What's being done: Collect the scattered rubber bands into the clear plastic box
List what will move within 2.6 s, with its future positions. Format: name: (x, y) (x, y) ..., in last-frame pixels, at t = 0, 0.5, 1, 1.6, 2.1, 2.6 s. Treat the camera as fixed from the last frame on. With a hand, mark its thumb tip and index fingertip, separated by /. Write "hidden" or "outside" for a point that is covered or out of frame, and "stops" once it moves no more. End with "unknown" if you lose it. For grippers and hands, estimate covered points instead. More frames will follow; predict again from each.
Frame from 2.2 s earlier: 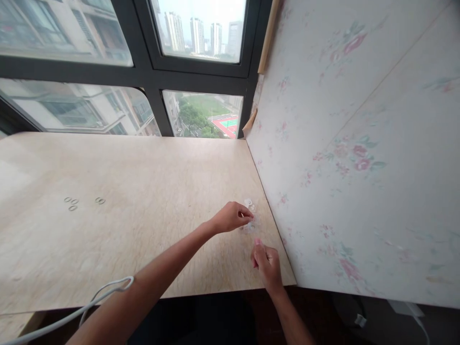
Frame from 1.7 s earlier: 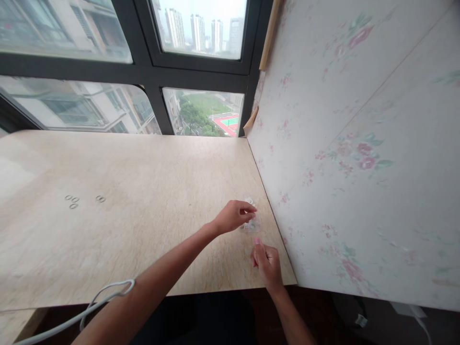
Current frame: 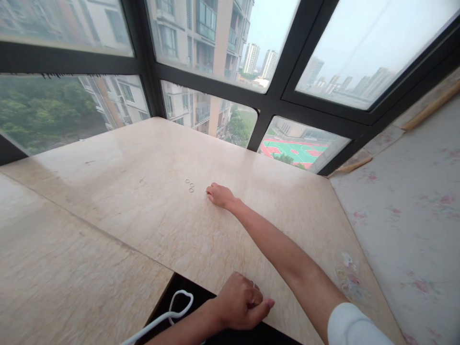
green rubber band: (208, 196) (234, 235) (232, 236) (260, 237) (350, 274) (365, 287)
left hand: (268, 306)/(247, 310) (266, 302)/(247, 309) (264, 299)/(248, 306) (264, 296)/(248, 304) (260, 291)/(246, 302) (263, 289)/(250, 305)
right hand: (209, 195)/(207, 196) (220, 202)/(216, 203) (237, 238)/(237, 239) (267, 241)/(265, 240) (361, 275)/(366, 280) (378, 292)/(374, 292)

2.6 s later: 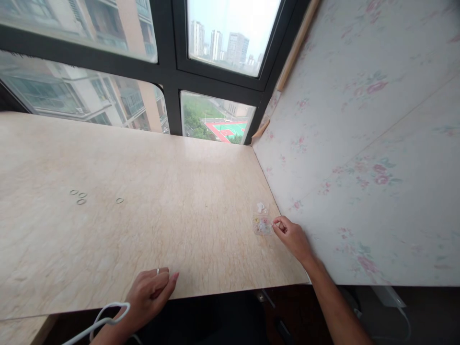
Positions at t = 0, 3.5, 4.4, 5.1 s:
green rubber band: (81, 201) (123, 201) (272, 223) hidden
left hand: (174, 275)/(155, 300) (124, 199)/(124, 200) (273, 223)/(274, 224) (212, 235)/(215, 239)
right hand: (274, 225)/(274, 226) (253, 261)/(250, 261) (255, 254)/(255, 264) (247, 253)/(246, 262)

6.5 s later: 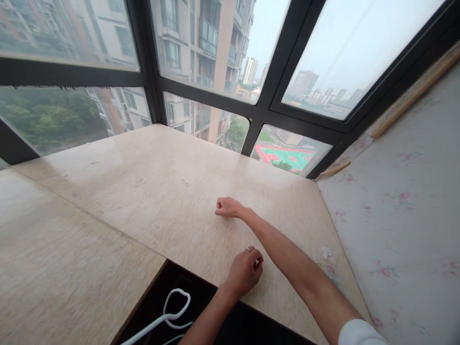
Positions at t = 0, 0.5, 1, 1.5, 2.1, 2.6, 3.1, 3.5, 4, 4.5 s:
green rubber band: (216, 212) (276, 246) (349, 280) hidden hidden hidden hidden hidden hidden hidden
green rubber band: (187, 184) (187, 184) (187, 184) (187, 184) (187, 184) (188, 186) (196, 188) (247, 198) (342, 266) hidden
left hand: (257, 265)/(261, 265) (257, 260)/(259, 262) (261, 259)/(260, 261) (260, 253)/(256, 255) (186, 188)/(187, 185) (188, 186)/(188, 187) (196, 190)/(197, 189) (245, 197)/(246, 196) (339, 266)/(341, 264) (335, 256)/(334, 254)
right hand: (219, 212)/(220, 211) (276, 245)/(279, 247) (354, 280)/(350, 280) (330, 300)/(323, 296) (327, 307)/(321, 299) unknown

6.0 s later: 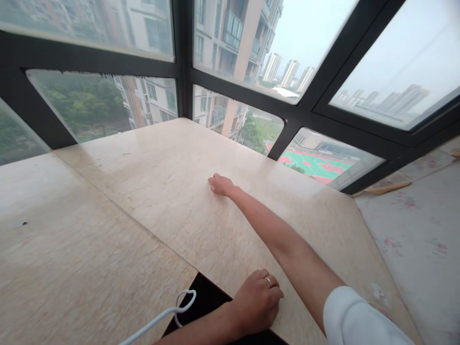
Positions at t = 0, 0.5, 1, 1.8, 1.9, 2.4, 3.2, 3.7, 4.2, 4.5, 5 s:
clear plastic box: (380, 299) (380, 299) (380, 299) (380, 299) (380, 299) (380, 299) (380, 299) (380, 299) (385, 309) (387, 311) (402, 321)
green rubber band: (211, 184) (220, 190) (269, 203) (435, 330) (428, 333) hidden hidden hidden hidden hidden hidden
left hand: (276, 301)/(280, 304) (276, 300)/(280, 303) (276, 296)/(283, 301) (284, 298)/(287, 298) (284, 298)/(287, 297) (285, 297)/(286, 293) (279, 275)/(270, 267) (278, 270)/(270, 266) (278, 270)/(272, 270) stops
right hand: (212, 187)/(210, 185) (222, 192)/(221, 190) (267, 201)/(269, 202) (442, 334)/(428, 325) (436, 340)/(421, 330) outside/(395, 339) outside (395, 286)/(394, 282) (369, 282)/(370, 274) (368, 280)/(368, 268) (391, 311)/(382, 281)

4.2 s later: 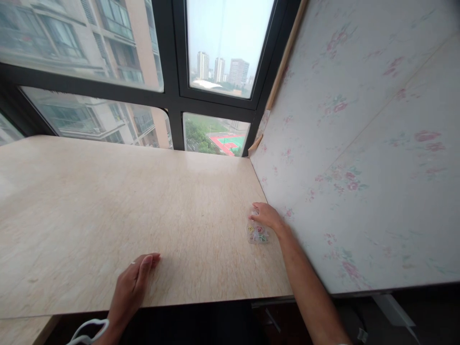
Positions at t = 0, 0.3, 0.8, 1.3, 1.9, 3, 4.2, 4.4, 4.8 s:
left hand: (151, 257)/(159, 259) (152, 258)/(159, 259) (154, 259)/(159, 261) (155, 259)/(159, 259) (252, 242)/(246, 220) (256, 241)/(254, 221) (254, 243)/(253, 223) (253, 244)/(252, 221) (254, 244)/(251, 219)
right hand: (251, 217)/(252, 211) (249, 216)/(250, 208) (255, 229)/(251, 212) (257, 240)/(248, 223) (260, 237)/(260, 215) (262, 237)/(263, 220) (262, 240)/(259, 219) (261, 242)/(254, 219) (262, 241)/(254, 220)

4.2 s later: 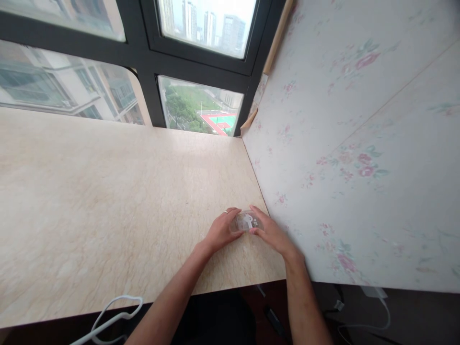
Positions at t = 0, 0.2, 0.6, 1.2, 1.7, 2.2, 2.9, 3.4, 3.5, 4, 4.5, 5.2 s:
left hand: (243, 231)/(243, 211) (242, 232)/(241, 208) (243, 232)/(240, 206) (243, 232)/(240, 206) (246, 232)/(243, 210) (245, 231)/(245, 213) (237, 238)/(231, 211) (182, 256)/(187, 251) (183, 257)/(188, 253) (185, 257)/(190, 253) (184, 256)/(189, 251) (203, 250)/(200, 232)
right hand: (251, 228)/(249, 206) (250, 229)/(244, 206) (252, 229)/(244, 207) (250, 229)/(242, 210) (252, 228)/(241, 210) (250, 230)/(246, 205) (231, 244)/(229, 231) (216, 253)/(224, 268) (216, 254)/(224, 270) (217, 255)/(223, 270) (221, 249)/(226, 266) (229, 252)/(231, 266)

